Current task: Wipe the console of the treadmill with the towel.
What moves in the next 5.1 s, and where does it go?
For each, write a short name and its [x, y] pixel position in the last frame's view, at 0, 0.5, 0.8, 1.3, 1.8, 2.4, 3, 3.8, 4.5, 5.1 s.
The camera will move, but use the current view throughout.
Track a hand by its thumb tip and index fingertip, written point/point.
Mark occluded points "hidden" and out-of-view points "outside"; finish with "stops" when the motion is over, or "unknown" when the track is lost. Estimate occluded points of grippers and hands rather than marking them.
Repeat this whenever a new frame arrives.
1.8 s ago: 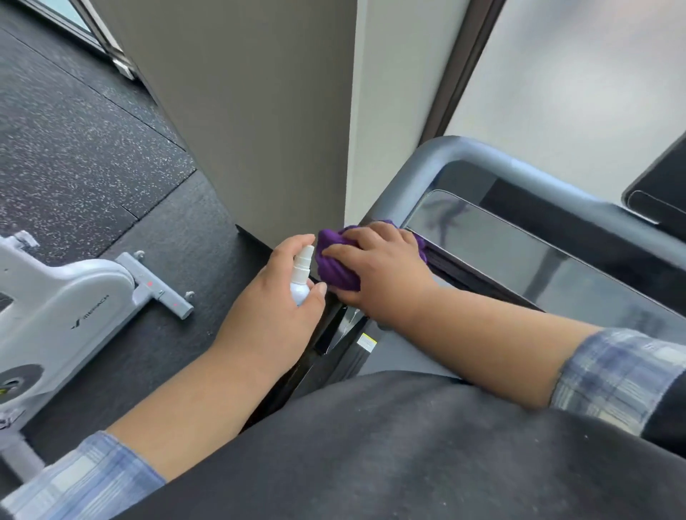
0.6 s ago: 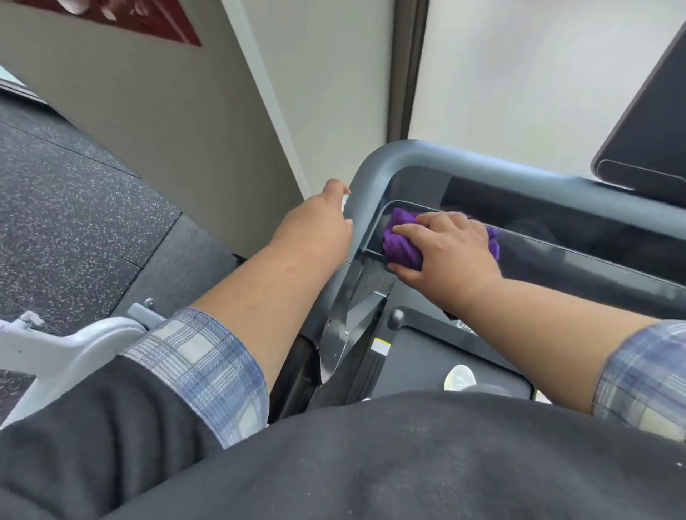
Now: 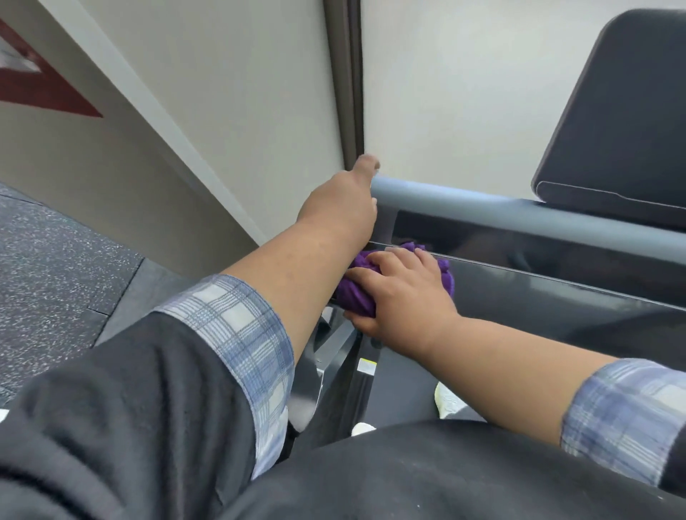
purple towel: [362, 281] [393, 237] [387, 195] [307, 254] [250, 407] [308, 258] [296, 283] [373, 197] [439, 208] [427, 205]
small white spray bottle: [304, 243] [316, 232] [292, 307] [283, 393] [312, 415] [317, 435] [356, 409] [376, 367] [395, 387] [338, 404]
left hand: [368, 194]/[368, 167] [338, 234]/[315, 191] [319, 309]/[282, 261] [302, 378]/[261, 345] [330, 401]/[286, 366] [336, 423]/[296, 385] [376, 402]/[341, 358] [396, 371]/[377, 319] [416, 400]/[424, 340] [357, 414]/[366, 353]
right hand: [348, 315]/[352, 274] [377, 253]/[382, 212] [376, 225]/[382, 173] [331, 289]/[275, 253] [264, 408]/[220, 407] [325, 291]/[278, 259] [319, 314]/[265, 273] [364, 227]/[365, 165] [427, 243]/[439, 178] [371, 246]/[376, 190]

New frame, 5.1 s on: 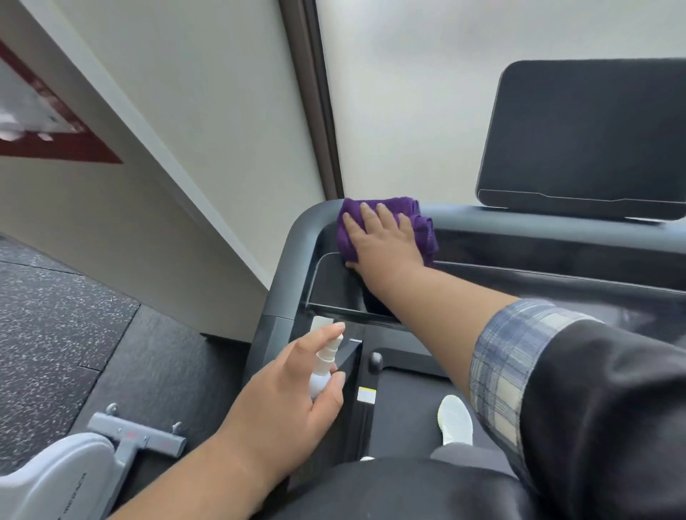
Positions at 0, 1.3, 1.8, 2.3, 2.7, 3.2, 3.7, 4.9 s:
purple towel: [391, 217] [508, 244] [609, 291] [609, 297] [574, 292] [577, 301] outside [487, 216]
small white spray bottle: [323, 371] [492, 305] [579, 239] [582, 230] [470, 224] [606, 226] outside [462, 292]
left hand: [340, 379]/[343, 326] [505, 319]/[517, 265] [584, 245]/[593, 203] [583, 237]/[587, 211] [473, 228]/[469, 200] [615, 229]/[633, 191] outside [476, 293]/[465, 255]
right hand: [348, 255]/[348, 208] [505, 263]/[510, 230] [598, 327]/[592, 275] [604, 340]/[589, 285] [575, 333]/[564, 289] [578, 335]/[566, 275] outside [464, 261]/[460, 216]

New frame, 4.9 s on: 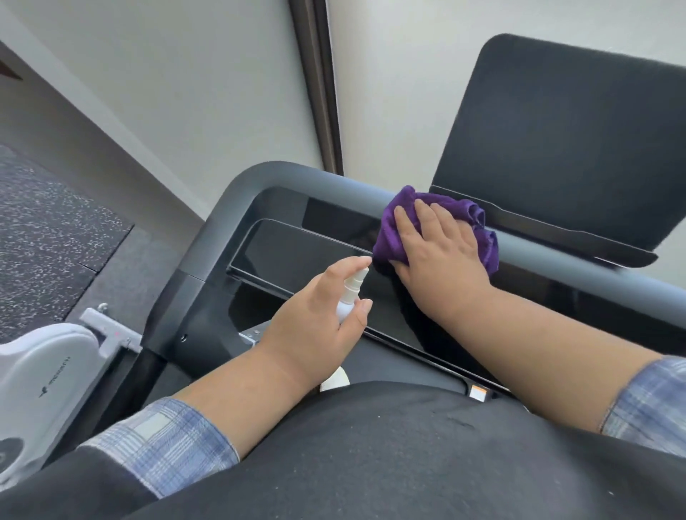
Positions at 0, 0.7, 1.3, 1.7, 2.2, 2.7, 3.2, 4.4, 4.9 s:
purple towel: [429, 217] [359, 195] [267, 180] [333, 188] [454, 227] [617, 297] outside outside outside
small white spray bottle: [348, 298] [296, 234] [230, 239] [279, 229] [413, 258] [590, 318] outside outside outside
left hand: [364, 302]/[365, 260] [307, 242]/[314, 201] [246, 248]/[248, 209] [294, 240]/[303, 197] [421, 272]/[448, 232] [597, 337]/[642, 299] outside outside outside
right hand: [391, 259]/[402, 210] [343, 224]/[371, 173] [275, 201]/[259, 149] [334, 216]/[333, 167] [436, 258]/[438, 215] [606, 327]/[633, 268] outside outside outside

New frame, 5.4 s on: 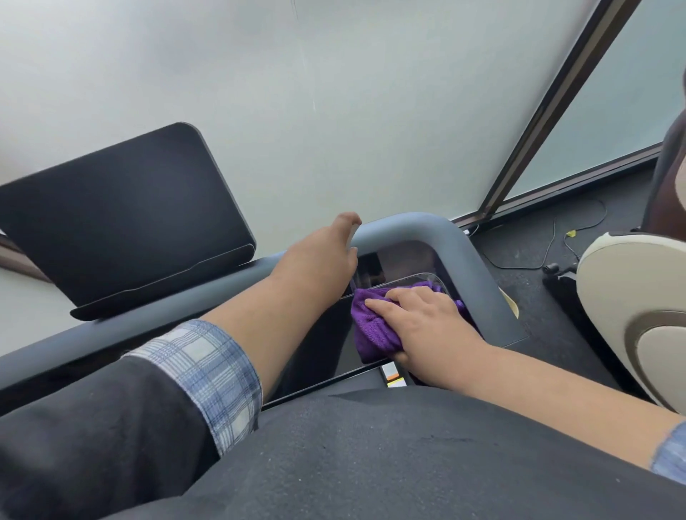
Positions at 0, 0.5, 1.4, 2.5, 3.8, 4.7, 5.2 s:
purple towel: [377, 322] [378, 326] [445, 384] [466, 281] [477, 310] [354, 247] [368, 244]
small white spray bottle: [352, 244] hidden hidden [358, 323] [387, 310] [340, 320] [329, 324]
left hand: [349, 245]/[352, 221] [397, 236]/[408, 211] [454, 294]/[474, 259] [371, 333]/[378, 293] [402, 322]/[407, 275] [356, 327]/[357, 281] [347, 329]/[348, 282]
right hand: [386, 352]/[369, 297] [389, 357]/[374, 302] [441, 406]/[432, 333] [443, 304]/[494, 251] [464, 345]/[488, 276] [371, 276]/[333, 224] [376, 274]/[353, 211]

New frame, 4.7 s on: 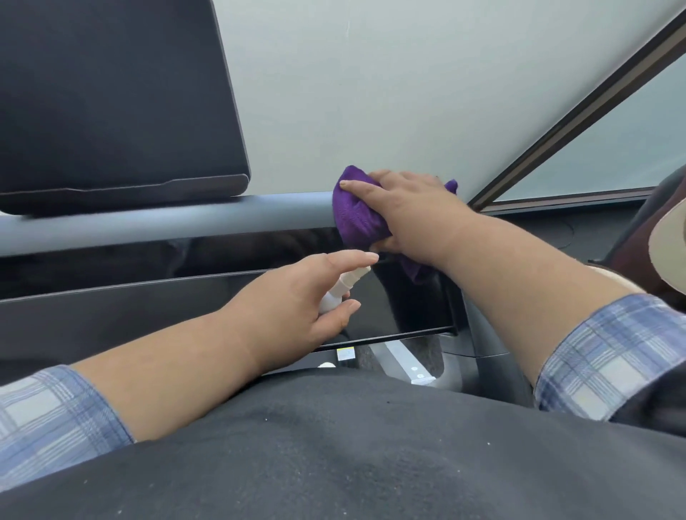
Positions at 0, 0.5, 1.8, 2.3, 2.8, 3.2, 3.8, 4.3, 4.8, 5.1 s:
purple towel: [362, 212] [379, 213] [401, 208] [459, 265] [460, 277] [443, 224] [466, 295] [416, 217] [426, 212] [276, 194]
small white spray bottle: [338, 293] [326, 295] [330, 284] [363, 287] [407, 301] [400, 294] [404, 298] [358, 308] [324, 312] [291, 317]
left hand: [353, 304]/[370, 255] [343, 304]/[360, 254] [344, 293]/[360, 240] [373, 302]/[394, 250] [415, 314]/[441, 269] [407, 306]/[432, 259] [412, 309]/[442, 265] [369, 318]/[393, 271] [338, 317]/[355, 266] [308, 321]/[320, 268]
right hand: [372, 249]/[347, 179] [377, 248]/[372, 171] [397, 244]/[415, 166] [439, 288]/[500, 233] [441, 313]/[494, 239] [419, 242]/[479, 180] [450, 322]/[493, 249] [419, 256]/[417, 164] [428, 239]/[416, 168] [291, 223]/[263, 148]

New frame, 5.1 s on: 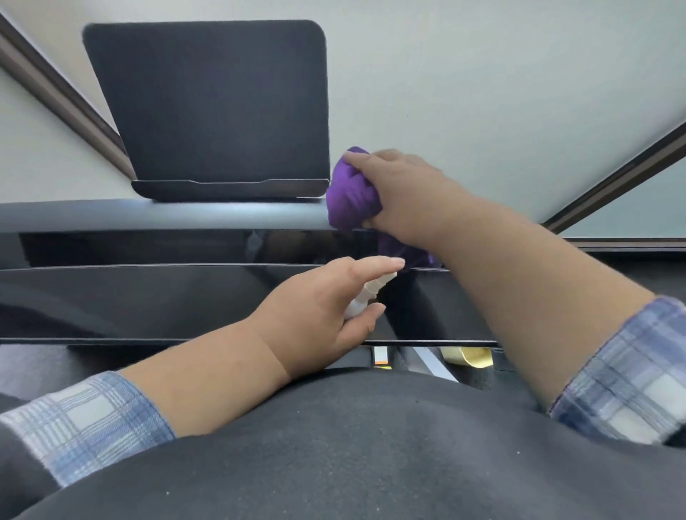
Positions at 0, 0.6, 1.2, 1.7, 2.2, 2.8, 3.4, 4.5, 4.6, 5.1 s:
purple towel: [354, 197] [430, 220] [516, 261] [321, 234] [175, 222] [185, 237] [26, 218] [358, 234] [384, 232] [470, 236]
small white spray bottle: [363, 298] [409, 294] [400, 279] [246, 261] [62, 271] [18, 257] outside [267, 282] [294, 279] [398, 267]
left hand: [377, 304]/[393, 257] [422, 303]/[443, 258] [409, 290]/[436, 246] [261, 272]/[264, 219] [87, 282]/[76, 229] [41, 265]/[27, 220] outside [278, 297]/[295, 251] [304, 294]/[321, 248] [407, 281]/[430, 233]
right hand: [363, 224]/[347, 158] [433, 257]/[440, 180] [498, 279]/[549, 234] [320, 260]/[332, 206] [167, 259]/[177, 202] [192, 261]/[193, 212] [28, 268]/outside [365, 260]/[364, 209] [393, 257]/[394, 208] [470, 258]/[494, 209]

